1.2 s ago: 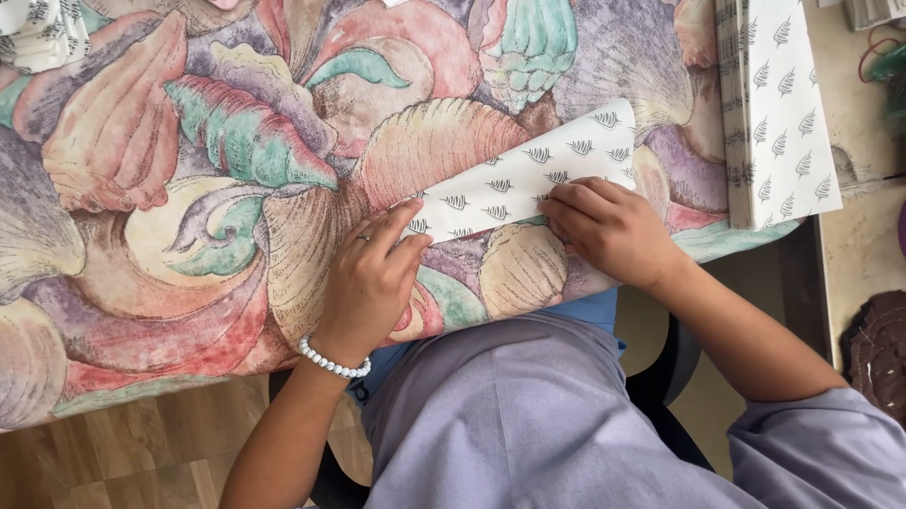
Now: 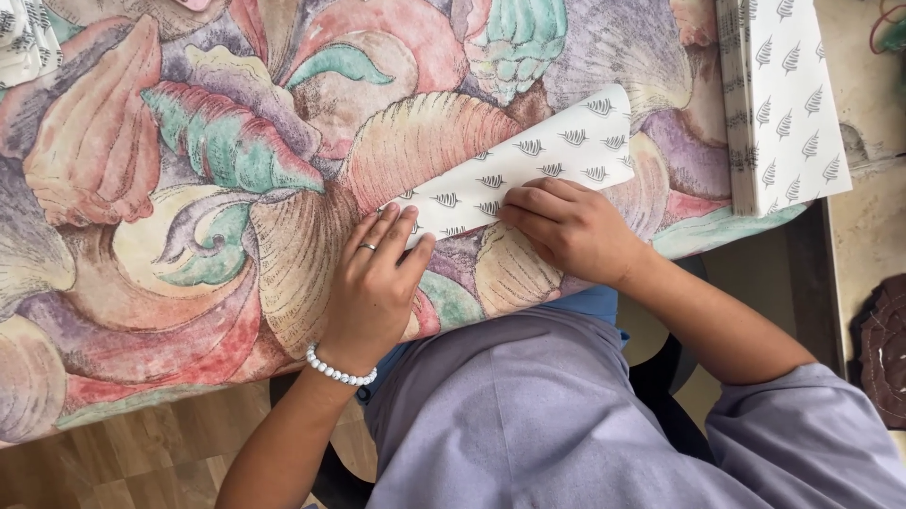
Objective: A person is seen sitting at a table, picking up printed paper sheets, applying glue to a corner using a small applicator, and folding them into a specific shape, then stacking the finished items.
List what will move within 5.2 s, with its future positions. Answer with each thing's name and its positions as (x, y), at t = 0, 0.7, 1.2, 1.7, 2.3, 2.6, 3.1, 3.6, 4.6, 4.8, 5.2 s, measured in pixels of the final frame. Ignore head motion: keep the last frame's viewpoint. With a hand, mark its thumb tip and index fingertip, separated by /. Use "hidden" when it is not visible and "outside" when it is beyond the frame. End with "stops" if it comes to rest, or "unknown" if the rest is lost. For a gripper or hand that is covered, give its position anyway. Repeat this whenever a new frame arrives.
left hand: (428, 251)/(426, 241) (416, 250)/(423, 242) (423, 249)/(426, 236) (410, 252)/(423, 232) (399, 258)/(460, 218) (423, 262)/(463, 226) (430, 258)/(471, 233) (416, 251)/(454, 229) (424, 250)/(465, 233) (423, 251)/(464, 233) (409, 255)/(466, 232)
right hand: (514, 216)/(505, 218) (550, 210)/(547, 206) (513, 215)/(511, 210) (434, 223)/(427, 188) (582, 119)/(585, 81) (553, 210)/(547, 208) (586, 199)/(574, 199) (584, 198)/(577, 197) (538, 217)/(533, 208) (482, 219)/(465, 175) (567, 125)/(562, 97)

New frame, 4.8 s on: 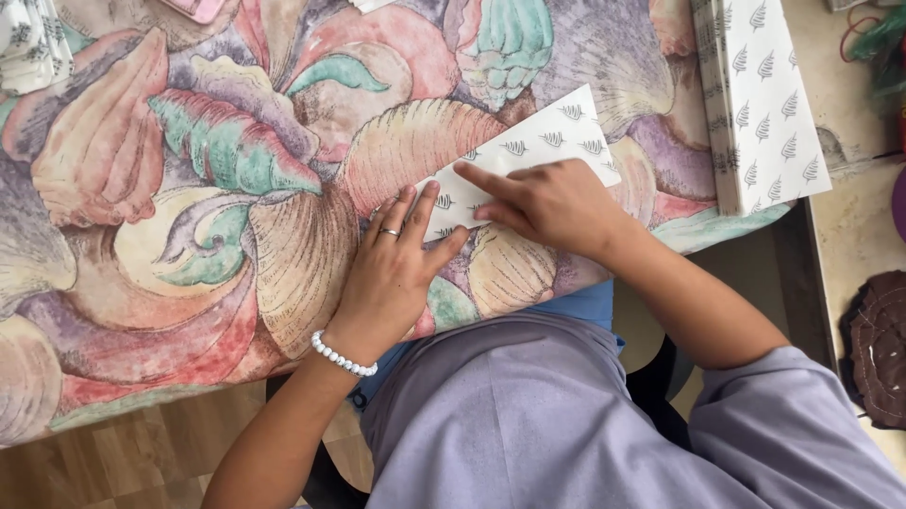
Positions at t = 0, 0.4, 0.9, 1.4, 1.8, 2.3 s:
folded white leaf-print paper sheet: (510, 163) (513, 170) (516, 170) (506, 211) (502, 232) (602, 277)
left hand: (420, 250)/(461, 231) (407, 254)/(463, 230) (431, 232)/(456, 192) (488, 206)/(477, 204) (432, 258)/(414, 269) (460, 294)/(470, 285)
right hand: (478, 216)/(461, 174) (559, 127)/(554, 102) (559, 206)/(552, 203) (497, 214)/(504, 171) (728, 138)/(724, 136) (618, 261)/(617, 273)

